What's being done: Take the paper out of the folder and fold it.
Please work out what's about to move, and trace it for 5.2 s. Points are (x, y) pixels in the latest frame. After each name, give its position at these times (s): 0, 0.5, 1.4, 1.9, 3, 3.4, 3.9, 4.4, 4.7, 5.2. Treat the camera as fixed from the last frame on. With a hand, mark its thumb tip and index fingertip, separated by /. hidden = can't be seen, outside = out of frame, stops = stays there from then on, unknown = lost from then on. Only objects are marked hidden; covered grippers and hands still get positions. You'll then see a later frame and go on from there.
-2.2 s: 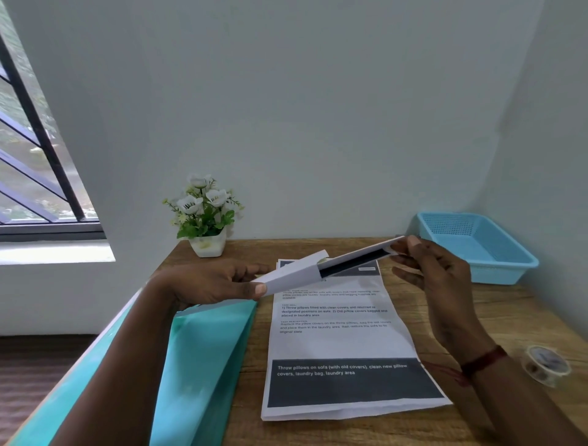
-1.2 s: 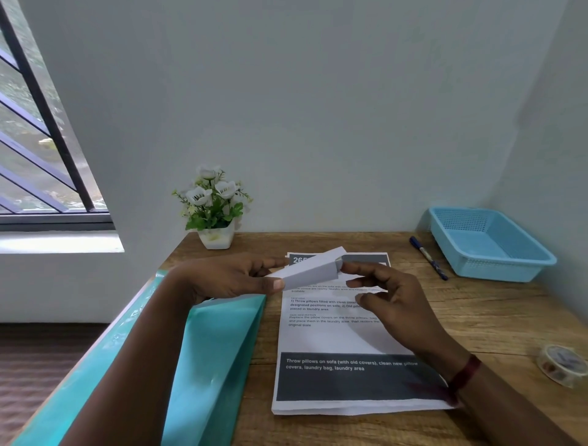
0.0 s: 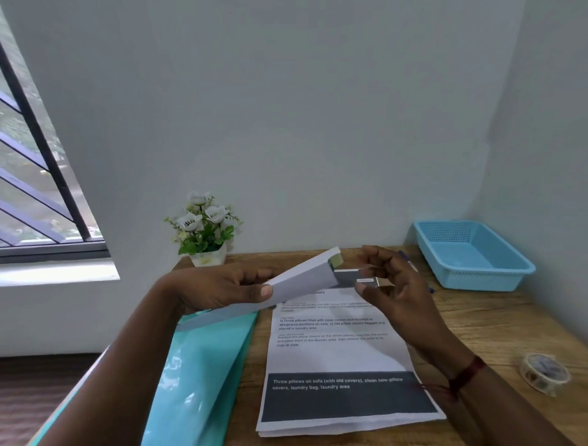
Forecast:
white envelope: (276, 289) (298, 292) (338, 295) (338, 308) (310, 298) (330, 328) (328, 338) (333, 341) (330, 340) (334, 342)
left hand: (280, 282)/(302, 273) (305, 252)/(344, 274) (315, 199)/(330, 190) (322, 205)/(318, 184) (278, 277)/(278, 285) (274, 311)/(257, 304) (277, 323)/(282, 311) (314, 343)/(316, 310) (318, 343)/(317, 311) (318, 343)/(312, 309)
right hand: (356, 287)/(362, 253) (378, 265)/(374, 232) (380, 212)/(378, 189) (372, 205)/(384, 192) (323, 327)/(325, 265) (318, 352)/(321, 303) (320, 355)/(319, 311) (316, 353)/(319, 313) (326, 346)/(334, 309) (350, 337)/(362, 304)

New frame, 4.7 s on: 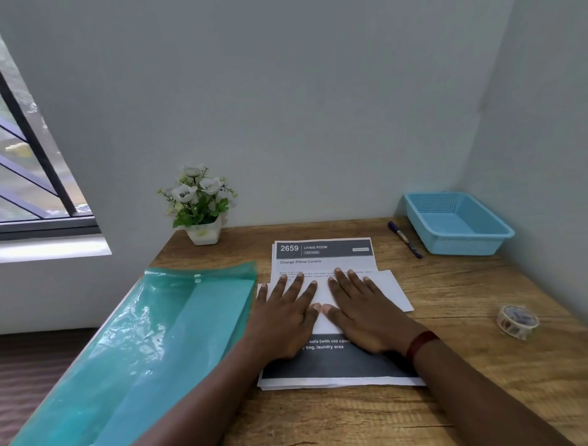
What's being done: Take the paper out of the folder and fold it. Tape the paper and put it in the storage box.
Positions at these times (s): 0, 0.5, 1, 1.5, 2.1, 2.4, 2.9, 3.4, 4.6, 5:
small roll of sticker tape: (517, 321) (517, 321) (517, 321) (517, 321) (517, 321) (517, 321) (520, 321) (514, 318) (314, 256) (314, 265)
left hand: (316, 304)/(314, 277) (316, 305)/(309, 275) (315, 305)/(307, 275) (314, 305)/(308, 275) (314, 290)/(309, 260) (343, 284)/(345, 266) (508, 317)/(516, 305) (521, 322)/(519, 313) (308, 269)/(310, 263) (310, 283)/(309, 272)
right hand: (324, 306)/(330, 275) (346, 299)/(356, 269) (343, 299)/(356, 269) (344, 300)/(356, 269) (452, 307)/(455, 270) (538, 326)/(530, 311) outside/(579, 340) (585, 355)/(570, 338) (329, 241)/(320, 246) (324, 260)/(321, 246)

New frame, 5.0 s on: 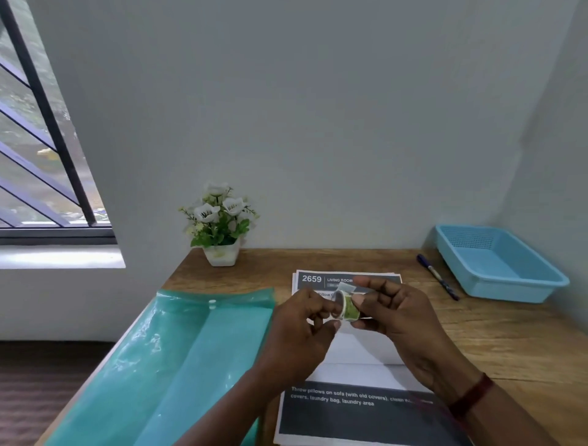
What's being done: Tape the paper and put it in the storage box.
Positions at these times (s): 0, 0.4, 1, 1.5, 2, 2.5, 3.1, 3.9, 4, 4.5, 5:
small roll of sticker tape: (345, 305) (340, 309) (345, 315) (343, 315) (317, 292) (264, 268) (264, 274) stops
small teal stamp sticker: (346, 288) (339, 293) (349, 297) (355, 289) (377, 280) (376, 283) (382, 282) (436, 296) (439, 304) (421, 320) (417, 322)
left hand: (339, 325)/(340, 313) (336, 311)/(335, 317) (344, 324)/(340, 326) (346, 327)/(339, 323) (320, 299)/(317, 295) (262, 269)/(262, 265) (259, 274)/(261, 273) (406, 335)/(405, 314) (414, 337)/(414, 312) (407, 345)/(405, 319) (407, 345)/(405, 320)
right hand: (357, 301)/(353, 284) (347, 314)/(346, 288) (353, 301)/(349, 293) (363, 293)/(359, 286) (383, 283)/(377, 277) (385, 289)/(380, 279) (385, 286)/(387, 278) (438, 300)/(437, 291) (442, 304)/(437, 294) (427, 321)/(420, 310) (422, 326)/(416, 313)

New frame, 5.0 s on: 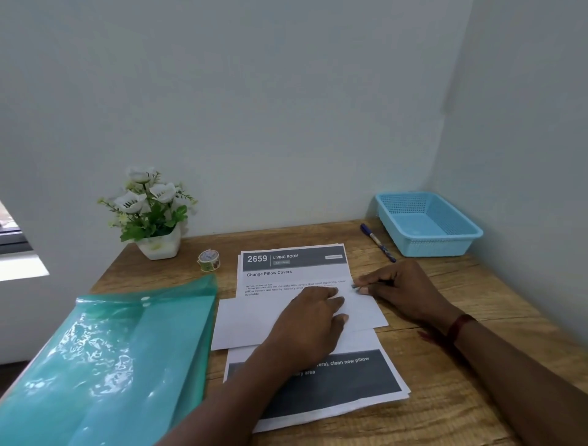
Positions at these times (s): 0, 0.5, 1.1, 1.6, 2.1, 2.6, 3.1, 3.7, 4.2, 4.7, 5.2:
white envelope: (289, 315) (289, 315) (289, 315) (289, 315) (289, 315) (289, 315) (289, 315) (289, 315) (299, 319) (291, 323) (295, 333)
left hand: (347, 310)/(346, 287) (346, 311)/(346, 289) (351, 311)/(351, 283) (352, 314)/(357, 288) (351, 312)/(357, 291) (351, 313)/(357, 292) (353, 314)/(354, 292) (293, 279)/(287, 257) (259, 334)/(267, 279) (261, 348)/(269, 275) (266, 313)/(269, 289)
right hand: (362, 290)/(355, 279) (364, 295)/(356, 284) (366, 299)/(355, 287) (374, 285)/(362, 275) (357, 282)/(356, 268) (353, 282)/(353, 268) (355, 292)/(352, 265) (382, 275)/(374, 263) (306, 351)/(299, 323) (272, 378)/(273, 350) (281, 374)/(282, 366)

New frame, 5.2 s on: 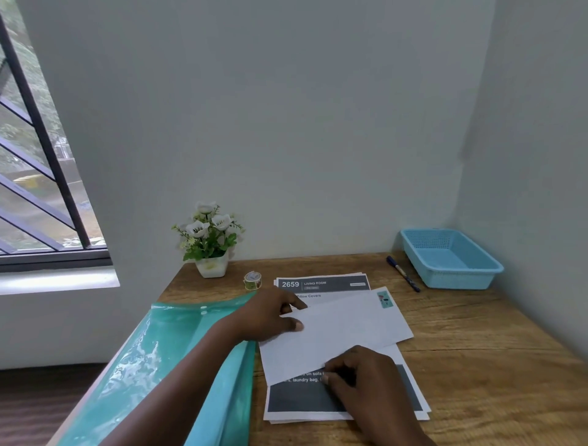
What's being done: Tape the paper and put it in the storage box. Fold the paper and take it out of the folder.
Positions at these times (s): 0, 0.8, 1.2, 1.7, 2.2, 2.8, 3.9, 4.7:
white envelope: (333, 333) (342, 306) (397, 279) (463, 241) (465, 252) (462, 266) stops
small teal stamp sticker: (385, 299) (374, 246) (407, 201) (437, 182) (428, 224) (427, 250) hidden hidden
left hand: (303, 325)/(306, 306) (311, 285)/(321, 289) (357, 298)/(364, 281) (436, 292)/(427, 259) (464, 280)/(443, 263) (464, 278)/(446, 269) (372, 301)/(367, 290) (315, 301)/(296, 273)
right hand: (317, 374)/(318, 368) (341, 332)/(336, 356) (405, 318)/(400, 314) (486, 266)/(488, 257) (488, 258)/(491, 259) (490, 263)/(490, 266) (479, 289)/(468, 286) (331, 297)/(331, 284)

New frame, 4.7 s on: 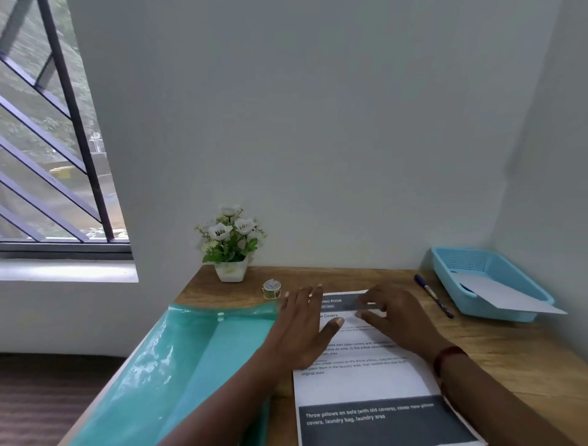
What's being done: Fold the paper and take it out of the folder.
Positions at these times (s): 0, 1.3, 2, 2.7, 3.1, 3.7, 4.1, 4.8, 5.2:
printed sheet headed 2659: (366, 363) (354, 358) (358, 365) (360, 385) (356, 389) (357, 385) (358, 384) (356, 380) (364, 368)
left hand: (340, 320)/(320, 286) (346, 342)/(314, 282) (348, 337)/(324, 281) (337, 340)/(326, 335) (340, 354)/(329, 318) (338, 349)/(317, 317) (328, 340)/(314, 316) (325, 347)/(320, 301) (310, 316)/(315, 298)
right hand: (357, 316)/(357, 301) (352, 341)/(357, 282) (367, 321)/(365, 308) (361, 347)/(358, 315) (352, 359)/(355, 319) (354, 359)/(354, 320) (362, 349)/(362, 314) (370, 347)/(369, 307) (384, 317)/(383, 308)

